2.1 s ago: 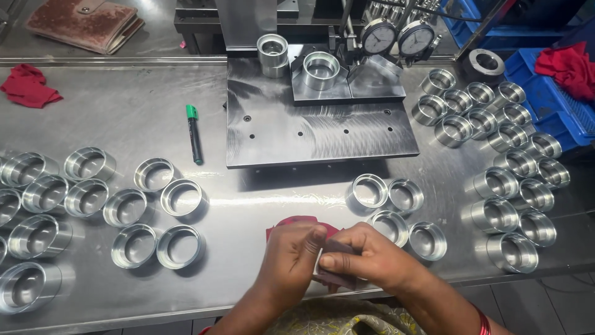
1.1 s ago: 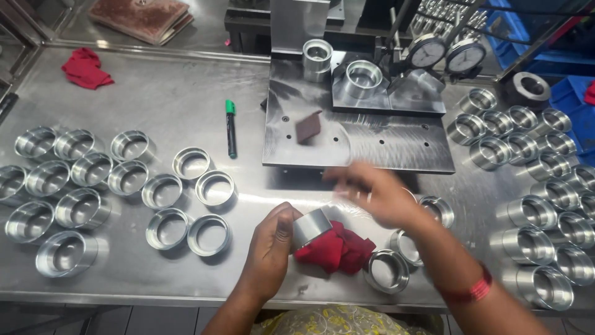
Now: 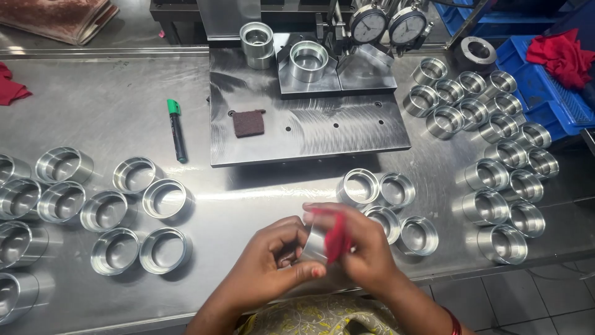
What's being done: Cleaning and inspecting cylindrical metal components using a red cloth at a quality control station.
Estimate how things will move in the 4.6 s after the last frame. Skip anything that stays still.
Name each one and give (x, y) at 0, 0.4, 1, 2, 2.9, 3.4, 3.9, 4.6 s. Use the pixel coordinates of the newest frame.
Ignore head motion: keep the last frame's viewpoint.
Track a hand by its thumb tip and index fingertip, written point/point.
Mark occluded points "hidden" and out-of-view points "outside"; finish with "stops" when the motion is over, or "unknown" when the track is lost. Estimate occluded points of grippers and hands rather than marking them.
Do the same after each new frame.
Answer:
red cloth: (335, 233) (356, 268) (345, 256) (369, 215) (384, 234) (425, 276) (441, 249) (439, 222)
steel ring: (316, 242) (325, 238) (309, 234) (225, 225) stops
steel ring: (347, 271) (347, 271) (347, 271) (353, 261) (359, 250) (363, 243) (366, 216) (325, 231)
left hand: (324, 276)/(319, 256) (322, 277)/(313, 262) (317, 274)/(308, 190) (334, 291)/(345, 274) (361, 282)/(351, 265) (346, 274)/(344, 258) (306, 226)/(302, 227) (303, 211)/(342, 192)
right hand: (331, 244)/(311, 216) (344, 255)/(324, 232) (355, 253)/(330, 232) (384, 228)/(368, 196) (341, 264)/(335, 243) (384, 268)/(375, 222) (390, 252)/(391, 214) (409, 230)/(408, 203)

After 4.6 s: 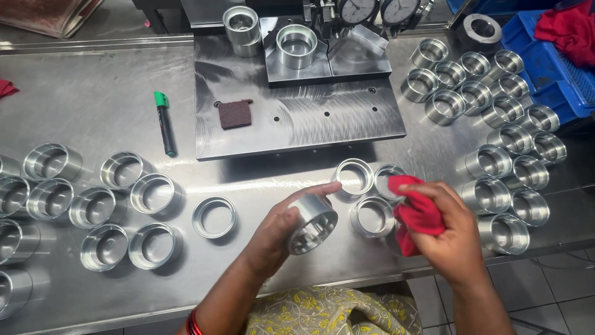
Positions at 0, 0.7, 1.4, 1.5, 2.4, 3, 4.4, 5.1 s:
red cloth: (416, 214) (386, 224) (360, 264) (344, 218) (357, 241) (395, 192) (383, 274) (399, 249)
steel ring: (311, 223) (250, 198) stops
steel ring: (353, 177) (337, 187) (348, 233) (332, 236) (321, 210) (307, 222) (283, 225) (283, 225)
left hand: (285, 203)/(330, 182) (334, 218)/(344, 194) (349, 264)/(333, 252) (348, 253)/(323, 246) (304, 215)/(323, 179) (315, 242)/(318, 226) (372, 258)/(349, 248) (353, 223)/(358, 180)
right hand: (401, 220)/(399, 192) (407, 233)/(384, 198) (349, 234)/(329, 199) (345, 238)/(324, 210) (341, 249)/(349, 220) (388, 226)/(384, 193) (364, 228)/(346, 210) (384, 258)/(390, 227)

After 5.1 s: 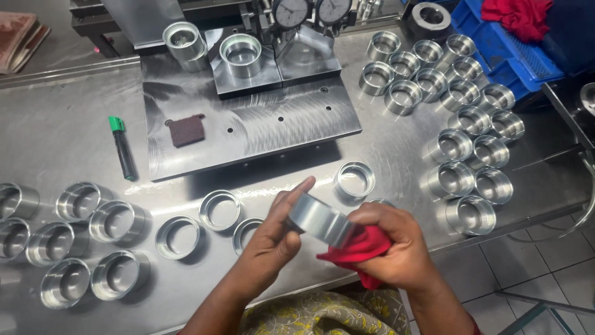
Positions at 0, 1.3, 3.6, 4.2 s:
red cloth: (360, 249) (406, 217) (360, 192) (395, 204)
steel ring: (321, 221) (312, 204) hidden (268, 210)
steel ring: (354, 181) (354, 181) hidden (352, 196)
left hand: (304, 230)/(313, 185) (338, 226)/(311, 191) unknown
right hand: (347, 260)/(348, 228) (408, 216)/(408, 191) (367, 197)/(365, 182) (390, 209)/(397, 184)

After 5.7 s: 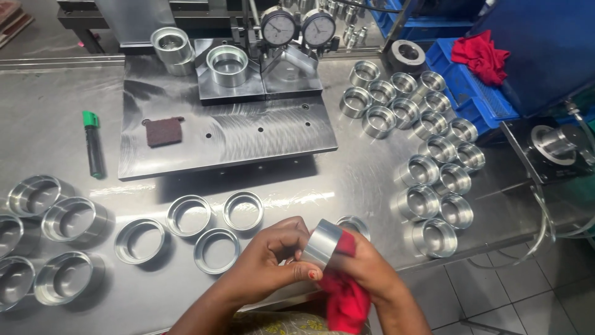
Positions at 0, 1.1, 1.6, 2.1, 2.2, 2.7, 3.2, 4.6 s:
red cloth: (345, 293) (394, 253) (327, 271) (365, 242) (389, 229) (374, 235) (332, 240) (344, 278)
steel ring: (322, 244) (280, 236) (306, 247) (252, 257) stops
steel ring: (353, 228) (353, 228) (353, 228) (353, 228) (348, 232) (326, 227) (320, 252) (325, 227)
left hand: (320, 277)/(307, 265) (255, 199)/(322, 200) (285, 213)/(300, 209) (314, 227)/(321, 212) (321, 244)/(337, 231) (325, 257)/(318, 250) (325, 267)/(322, 255) (283, 236)/(302, 206)
right hand: (328, 252)/(318, 233) (370, 242)/(381, 233) (318, 271)/(309, 254) (353, 249)/(352, 229) (375, 239)/(381, 211) (389, 256)/(364, 226) (316, 257)/(307, 238) (334, 262)/(339, 234)

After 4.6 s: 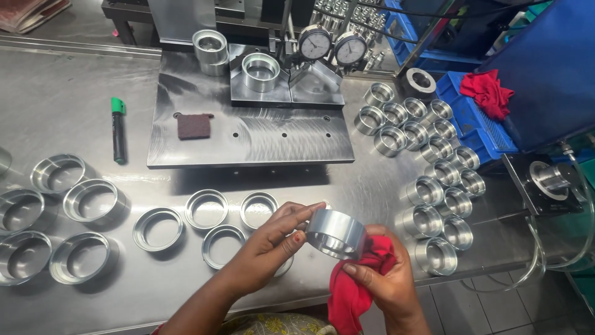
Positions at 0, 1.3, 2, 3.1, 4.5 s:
red cloth: (358, 284) (336, 262) (283, 246) (141, 272) (304, 221)
steel ring: (158, 230) (158, 230) (158, 230) (10, 247) hidden
steel ring: (206, 209) (206, 209) (206, 209) (43, 208) hidden
steel ring: (225, 248) (225, 248) hidden (65, 274) hidden
steel ring: (259, 210) (259, 210) (246, 211) (104, 223) (14, 185)
steel ring: (283, 264) (283, 264) (247, 273) outside hidden
steel ring: (336, 234) (316, 227) (277, 227) (148, 249) (34, 225)
steel ring: (90, 200) (90, 200) (90, 200) outside outside
steel ring: (19, 210) (19, 210) (19, 210) outside outside
steel ring: (22, 257) (22, 257) (22, 257) outside outside
left hand: (306, 236)/(323, 209) (285, 237)/(287, 191) (240, 262)/(244, 215) (115, 295)/(95, 221) (28, 203)/outside
right hand: (349, 267)/(354, 241) (331, 251)/(327, 235) (280, 280)/(258, 215) (139, 332)/(112, 234) (288, 233)/(290, 192)

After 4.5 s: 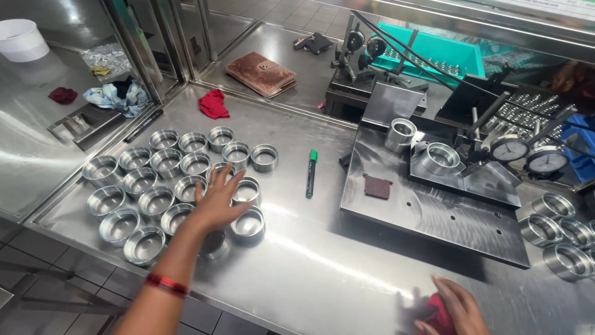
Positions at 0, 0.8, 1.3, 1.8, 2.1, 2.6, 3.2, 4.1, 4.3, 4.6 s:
red cloth: (439, 315) (436, 317) (435, 318) outside (480, 319) (472, 297) (419, 260) (408, 262) (396, 257) (404, 252)
steel ring: outside outside outside outside outside outside (525, 204) (530, 268) (531, 322) (472, 305)
left hand: (250, 206)/(242, 171) (235, 159)/(236, 156) (237, 160)/(237, 154) (421, 244)/(431, 226) (504, 318)/(515, 295) outside (446, 298)/(450, 291) (456, 313)/(463, 295) (452, 305)/(458, 273) (458, 312)/(466, 293)

